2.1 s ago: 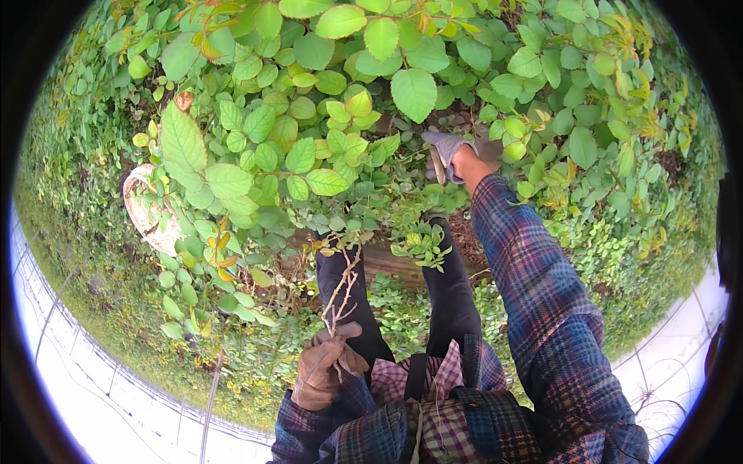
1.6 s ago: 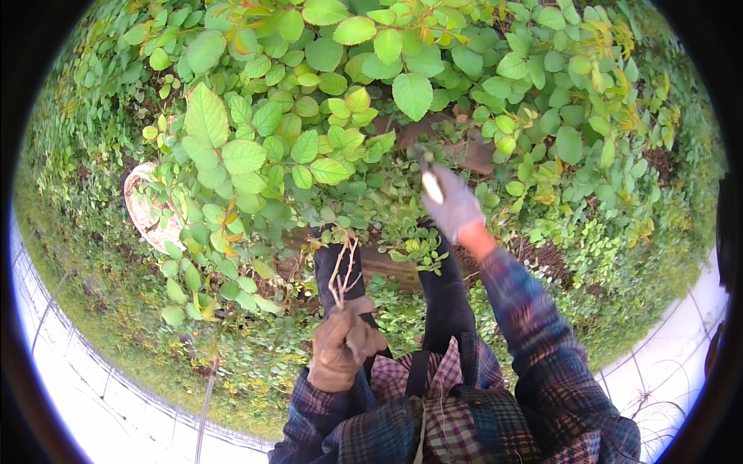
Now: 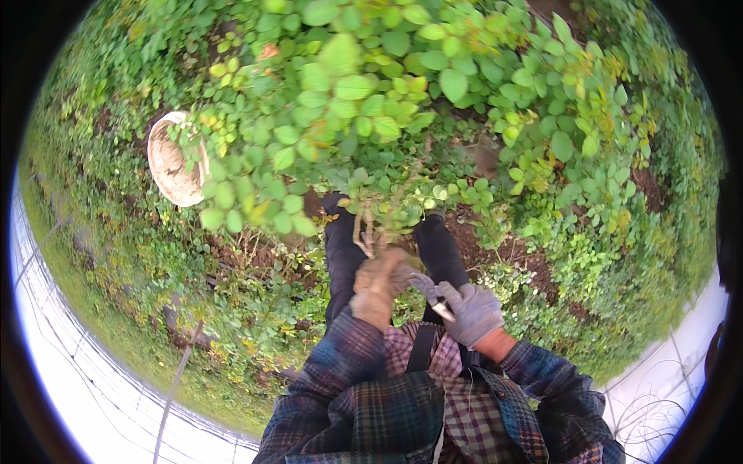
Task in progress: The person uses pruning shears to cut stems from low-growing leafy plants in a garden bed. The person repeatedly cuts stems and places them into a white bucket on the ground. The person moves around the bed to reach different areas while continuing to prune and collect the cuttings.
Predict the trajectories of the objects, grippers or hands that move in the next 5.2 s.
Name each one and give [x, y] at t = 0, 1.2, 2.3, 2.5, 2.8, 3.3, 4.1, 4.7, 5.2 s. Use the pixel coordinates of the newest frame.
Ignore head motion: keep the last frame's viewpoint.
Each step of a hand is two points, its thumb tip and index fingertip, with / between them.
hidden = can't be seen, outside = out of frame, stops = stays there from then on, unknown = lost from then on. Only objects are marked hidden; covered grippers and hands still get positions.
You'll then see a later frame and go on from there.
white-handled pruning shears: [435, 302] hidden [321, 211] [248, 186] [216, 160] [194, 175] [273, 185] [272, 181] [263, 160]
bunch of dry brown branches: [374, 230] [180, 221] [209, 145] [199, 140] [187, 152] [187, 156] [184, 148] [170, 150] [170, 150]
left hand: [403, 271]/[403, 258] [211, 233]/[210, 229] [233, 176]/[232, 170] [223, 182]/[219, 176] [199, 189]/[193, 195] [200, 201]/[200, 204] [193, 177]/[198, 176] [190, 218]/[197, 220] [212, 170]/[221, 169]
right hand: [441, 309]/[444, 289] [409, 254]/[402, 226] [327, 234]/[319, 205] [253, 206]/[247, 173] [212, 183]/[222, 154] [200, 183]/[197, 164] [269, 204]/[277, 176] [269, 201]/[277, 171] [260, 181]/[266, 150]

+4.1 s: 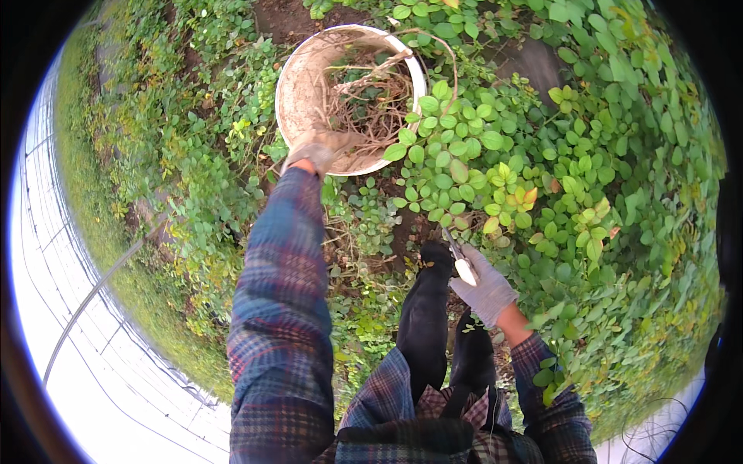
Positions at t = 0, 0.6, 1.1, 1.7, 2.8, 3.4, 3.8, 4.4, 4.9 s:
white-handled pruning shears: [461, 261] [468, 263] [491, 250] [485, 110] [404, 234] [507, 341] [576, 319] [513, 271] [548, 304]
left hand: [346, 137]/[340, 132] [293, 174]/[298, 182] [372, 148]/[368, 144] [356, 155]/[360, 152] [354, 158]/[364, 158] [404, 276]/[405, 271] [484, 322]/[483, 304] [537, 308]/[526, 279] [504, 241]/[499, 199]
right hand: [451, 282]/[463, 249] [459, 286]/[472, 250] [478, 273]/[494, 237] [486, 131]/[497, 108] [392, 258]/[399, 224] [502, 357]/[510, 329] [566, 323]/[576, 305] [508, 281]/[512, 264] [543, 319]/[551, 294]

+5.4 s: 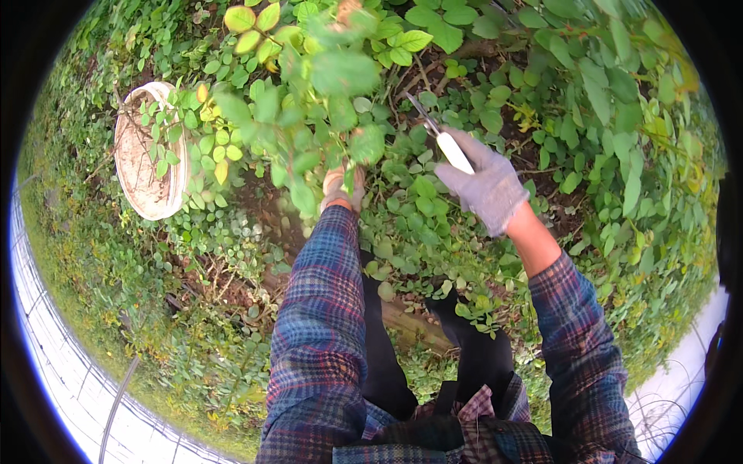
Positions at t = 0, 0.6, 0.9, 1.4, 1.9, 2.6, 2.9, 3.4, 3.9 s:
white-handled pruning shears: [442, 139] [432, 149] [409, 192] [439, 195] [443, 174] [415, 250] [426, 186] [416, 198] [412, 216]
left hand: [350, 158]/[344, 151] [334, 193]/[332, 174] [303, 237]/[300, 217] [376, 226]/[330, 208] [359, 214]/[317, 197] [377, 208]/[318, 195] [351, 203]/[318, 181] [334, 204]/[307, 192] [360, 235]/[304, 184]
right hand: [436, 169]/[443, 134] [413, 163]/[419, 145] [405, 212]/[404, 181] [411, 182]/[421, 187] [420, 172]/[431, 163] [432, 270]/[421, 237] [426, 208]/[429, 179] [414, 221]/[419, 199] [414, 245]/[421, 195]

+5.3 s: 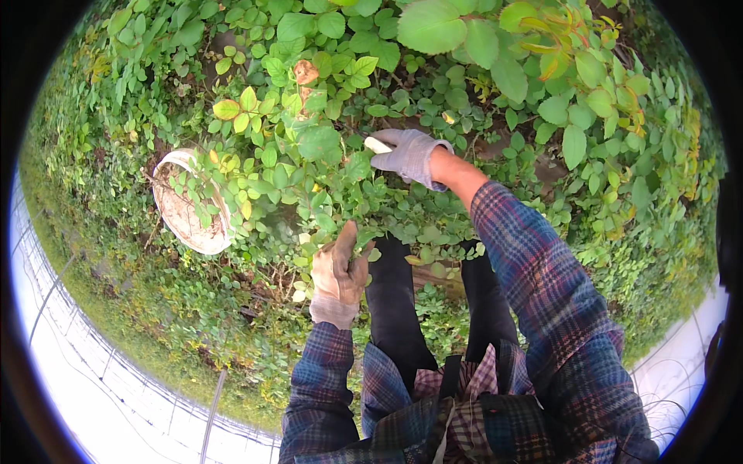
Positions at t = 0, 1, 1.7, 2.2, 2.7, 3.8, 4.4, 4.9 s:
white-handled pruning shears: [374, 144] [404, 215] [436, 173] [397, 145] [382, 211] [450, 334] [488, 353] [486, 359]
bunch of leafy green cuttings: hidden hidden [351, 239] [336, 241] [334, 252] [360, 285] [388, 357] [420, 333]
left hand: [365, 257]/[357, 235] [279, 352]/[280, 339] [306, 244]/[308, 227] [282, 255]/[300, 233] [310, 256]/[316, 230] [384, 316]/[383, 294] [384, 382]/[391, 375] [420, 343]/[413, 322]
right hand: [375, 163]/[374, 142] [404, 234]/[401, 204] [413, 169]/[412, 158] [397, 136]/[392, 137] [377, 231]/[381, 201] [462, 347]/[455, 308] [498, 363]/[478, 349] [487, 380]/[468, 350]

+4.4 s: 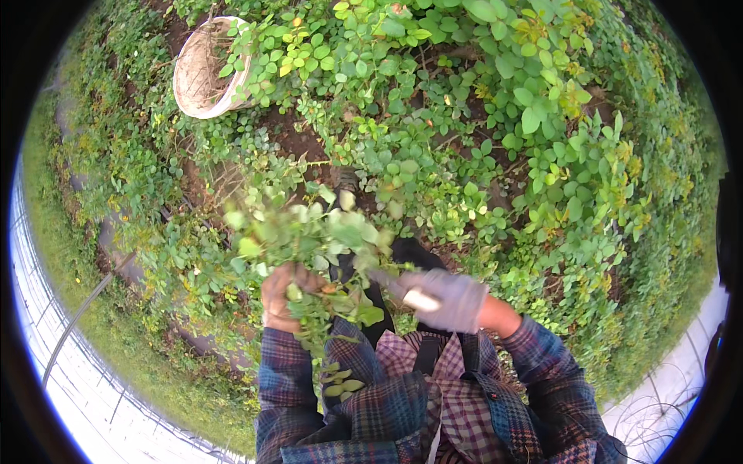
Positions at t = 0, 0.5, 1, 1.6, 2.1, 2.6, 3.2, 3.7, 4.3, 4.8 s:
white-handled pruning shears: [409, 293] [413, 281] [371, 296] [447, 163] [426, 215] [398, 229] [349, 183] [450, 82] [392, 94] [420, 61]
bunch of leafy green cuttings: [313, 249] [343, 260] [336, 261] [312, 236] [341, 250] [320, 253] [312, 155] [269, 196] [374, 170] [377, 149]
left hand: [295, 278]/[306, 272] [341, 267]/[340, 249] [333, 258]/[342, 251] [319, 226]/[320, 214] [333, 236]/[351, 229] [321, 246]/[324, 234] [307, 181]/[300, 165] [254, 178]/[270, 165] [395, 165]/[393, 158] [372, 149]/[378, 134]
right hand: [417, 309]/[400, 286] [409, 302]/[397, 269] [379, 307]/[373, 283] [449, 179]/[450, 164] [423, 230]/[420, 203] [397, 245]/[395, 225] [340, 196]/[351, 175] [436, 92]/[447, 85] [400, 103]/[396, 96] [411, 76]/[423, 62]

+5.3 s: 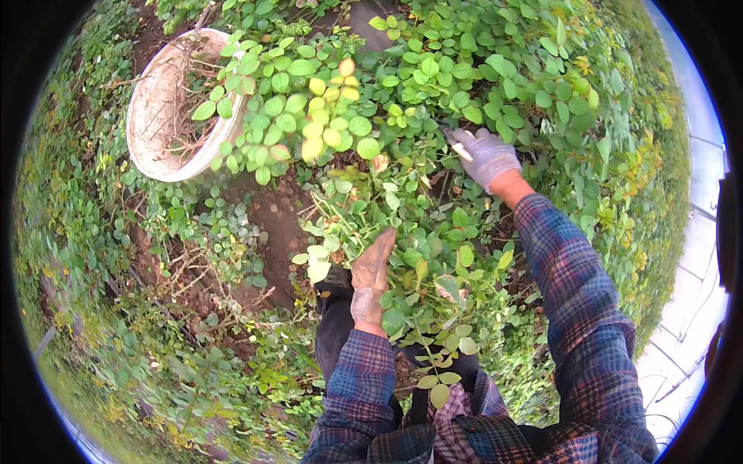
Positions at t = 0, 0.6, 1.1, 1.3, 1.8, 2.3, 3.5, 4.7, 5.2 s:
white-handled pruning shears: [457, 146] [415, 163] [453, 188] [428, 191] [413, 175] [413, 134] [416, 127] [462, 101] [419, 135]
bunch of leafy green cuttings: [389, 249] [382, 254] [381, 254] [378, 256] [374, 259] [377, 256] stops
left hand: [383, 256]/[392, 230] [389, 250]/[391, 235] [375, 266]/[388, 232] [370, 269]/[386, 231] [367, 268]/[381, 233] [372, 267]/[387, 232] [373, 260]/[388, 225] [383, 261]/[390, 231] [382, 258]/[388, 231]
right hand: [462, 157]/[455, 136] [420, 175]/[417, 154] [455, 189]/[444, 187] [436, 185]/[417, 194] [425, 168]/[407, 171] [416, 148]/[420, 139] [421, 141]/[418, 128] [458, 117]/[458, 106] [428, 149]/[425, 133]

